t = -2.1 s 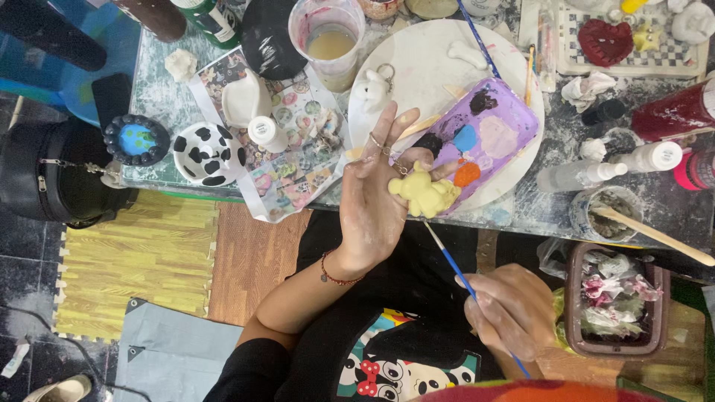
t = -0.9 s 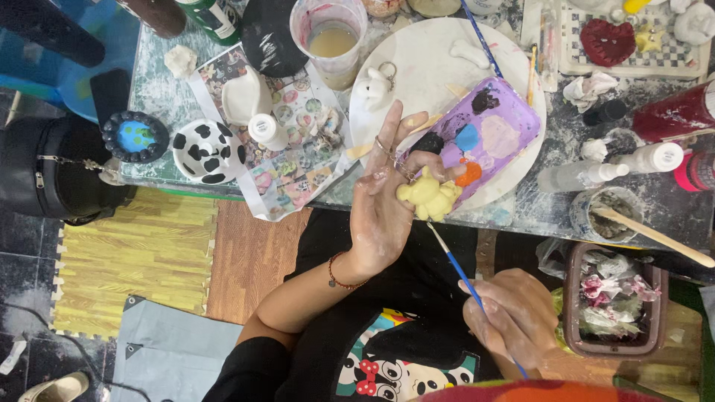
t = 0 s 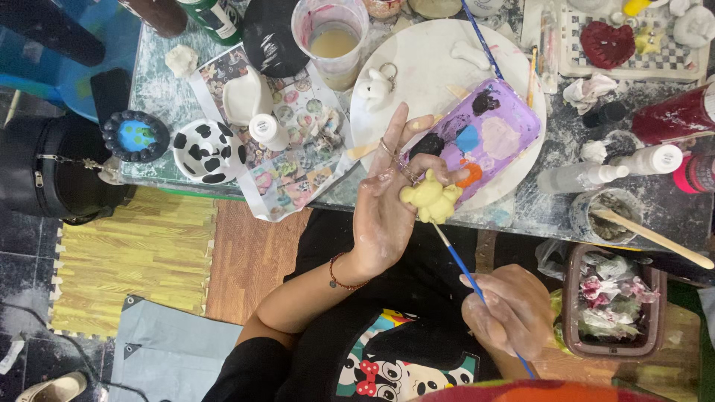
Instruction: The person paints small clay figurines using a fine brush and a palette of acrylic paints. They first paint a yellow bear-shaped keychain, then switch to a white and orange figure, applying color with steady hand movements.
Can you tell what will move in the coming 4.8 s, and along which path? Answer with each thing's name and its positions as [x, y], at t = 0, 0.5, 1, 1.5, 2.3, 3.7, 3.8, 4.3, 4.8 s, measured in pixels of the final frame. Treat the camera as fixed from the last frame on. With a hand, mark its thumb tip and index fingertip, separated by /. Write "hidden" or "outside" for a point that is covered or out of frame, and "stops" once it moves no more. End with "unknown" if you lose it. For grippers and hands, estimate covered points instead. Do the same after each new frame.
blue fine paintbrush: [481, 297] [476, 299] [489, 294] [474, 296] [532, 292] [526, 293] [557, 303] [526, 299] [497, 314]
left hand: [387, 172]/[405, 106] [382, 175]/[398, 107] [380, 179]/[397, 107] [380, 179]/[397, 104] [395, 170]/[413, 107] [395, 166]/[427, 110] [396, 167]/[428, 110] stops
right hand: [487, 313]/[491, 288] [454, 286]/[467, 281] [471, 288]/[487, 290] [482, 290]/[488, 294] [553, 316]/[550, 287] [532, 313]/[530, 292] [557, 310]/[552, 288] [528, 318]/[517, 287] [485, 302]/[498, 295]

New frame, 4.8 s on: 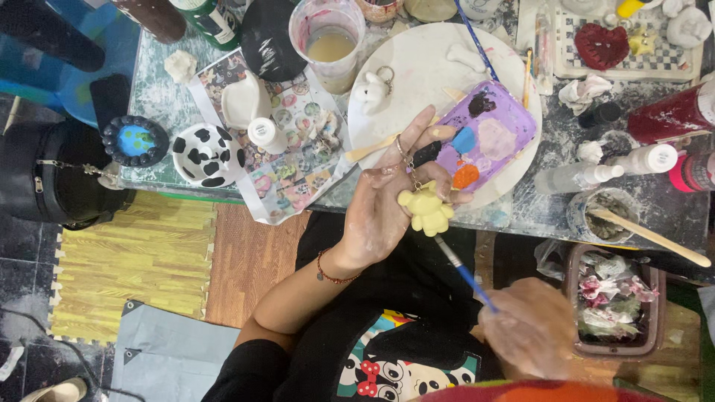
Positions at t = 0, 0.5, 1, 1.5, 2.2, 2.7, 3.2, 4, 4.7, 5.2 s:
yellow bear keychain: [426, 209] [425, 205] [423, 208] [422, 204] [420, 200] [420, 200] [418, 201] [408, 196] [386, 178] [397, 185]
blue fine paintbrush: [496, 314] [475, 312] [518, 300] [471, 308] [463, 305] [499, 297] [532, 290] [518, 253] [493, 233] [480, 293]
left hand: [383, 162]/[428, 112] [387, 168]/[425, 108] [381, 165]/[424, 108] [376, 150]/[434, 131] [378, 146]/[432, 131] [378, 149]/[429, 136] [409, 162]/[429, 107] [415, 207]/[427, 127] [351, 136]/[381, 101] [381, 154]/[407, 132]
right hand: [484, 303]/[496, 295] [476, 332]/[477, 322] [501, 308]/[506, 303] [477, 320]/[483, 305] [473, 312]/[467, 289] [497, 315]/[503, 290] [551, 300]/[541, 280] [523, 255]/[513, 247] [490, 225]/[486, 225] [463, 281]/[451, 263]

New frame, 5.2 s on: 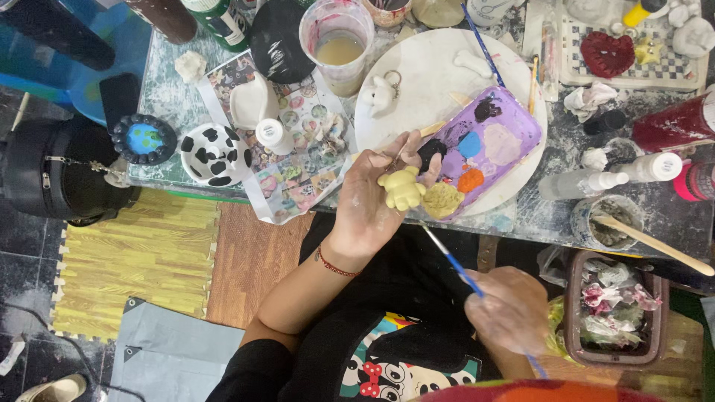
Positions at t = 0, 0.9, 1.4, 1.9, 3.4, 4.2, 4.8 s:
blue fine paintbrush: [483, 298] [470, 288] [471, 289] [472, 288] [496, 239] [461, 284] [469, 281]
right hand: [465, 286]/[454, 268] [460, 279]/[472, 282] [465, 279]/[473, 280] [471, 295]/[476, 279] [496, 237]/[502, 227] [462, 279]/[468, 281] [464, 281]/[472, 272]

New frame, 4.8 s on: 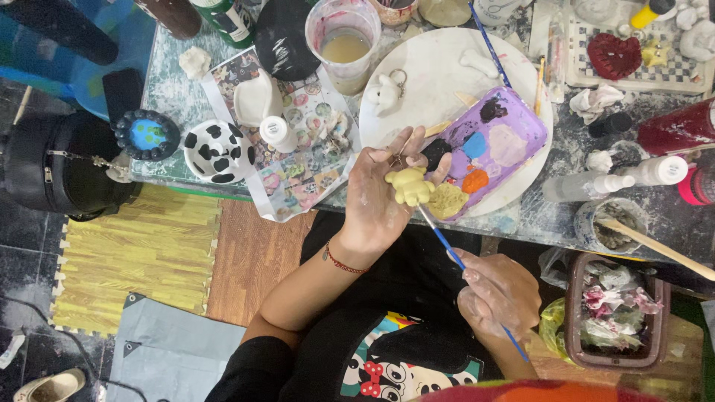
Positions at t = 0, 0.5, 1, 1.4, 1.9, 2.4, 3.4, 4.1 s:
blue fine paintbrush: [474, 281] [469, 280] [466, 283] [477, 290] [518, 253] [512, 246] [503, 260] [505, 254]
right hand: [469, 281]/[477, 273] [465, 278]/[472, 271] [473, 271]/[473, 269] [476, 275]/[485, 272] [542, 261]/[542, 258] [539, 255]/[529, 244] [544, 268]/[532, 246] [524, 252]/[517, 242]

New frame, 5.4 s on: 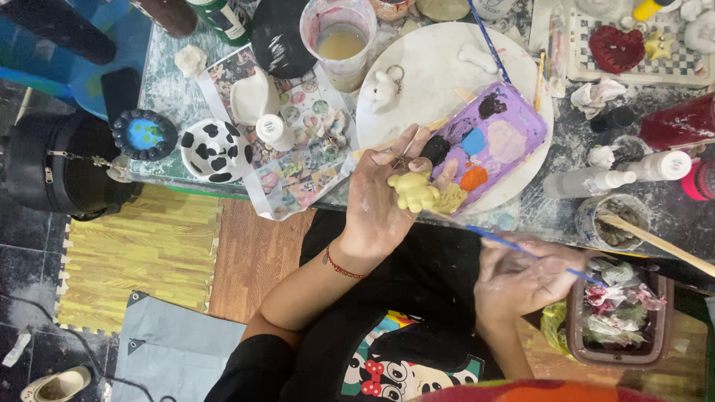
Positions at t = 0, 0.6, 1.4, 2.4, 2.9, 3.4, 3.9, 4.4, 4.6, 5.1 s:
yellow bear keychain: [412, 191] [412, 193] [412, 193] [415, 196] [421, 207] [464, 225] [462, 215] [456, 212] [440, 211] [340, 233]
blue fine paintbrush: [518, 249] [523, 247] [525, 251] [532, 236] [539, 234] [545, 238] [583, 262] [568, 260] [563, 256] [551, 251]
left hand: [389, 149]/[418, 127] [392, 150]/[418, 132] [389, 152]/[418, 132] [393, 161]/[425, 137] [411, 173]/[424, 107] [470, 248]/[508, 202] [465, 236]/[494, 201] [471, 249]/[486, 173] [471, 259]/[483, 170] [295, 175]/[335, 188]
right hand: [551, 258]/[536, 246] [564, 258]/[540, 249] [561, 269]/[545, 252] [565, 241]/[544, 235] [585, 235]/[553, 231] [589, 242]/[550, 236] [631, 281]/[591, 258] [616, 274]/[579, 260] [610, 269]/[573, 255] [578, 265]/[558, 253]

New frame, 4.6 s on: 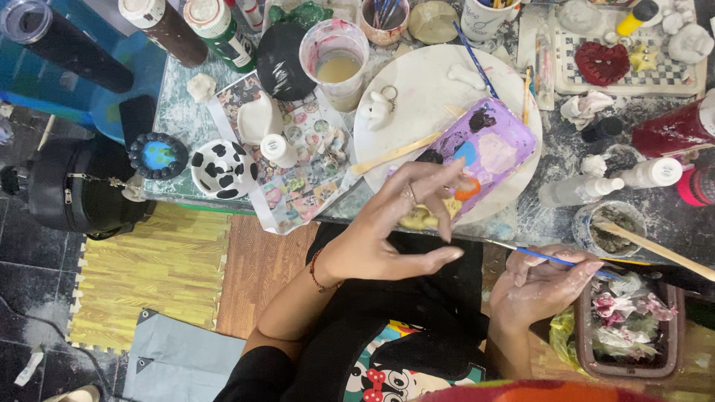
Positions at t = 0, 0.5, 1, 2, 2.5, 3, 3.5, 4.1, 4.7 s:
yellow bear keychain: [422, 214] [327, 236] [329, 242] [351, 233] [355, 229] [353, 233] [369, 235] [390, 221] [396, 198]
blue fine paintbrush: [554, 259] [544, 255] [537, 256] [451, 303] [461, 298] [468, 301] [446, 312] [502, 304] [524, 298]
left hand: [454, 259]/[458, 174] [287, 184]/[319, 192] [296, 208]/[333, 222] [325, 183]/[360, 164] [331, 178]/[366, 156] [327, 186]/[366, 173] [345, 198]/[403, 187] [363, 226]/[448, 205] [337, 175]/[429, 157]
right hand: [600, 270]/[564, 258] [570, 268]/[551, 257] [514, 258]/[565, 257] [453, 318]/[459, 289] [475, 299]/[447, 282] [485, 295]/[476, 262] [450, 315]/[451, 309] [510, 301]/[516, 292] [542, 292]/[541, 290]

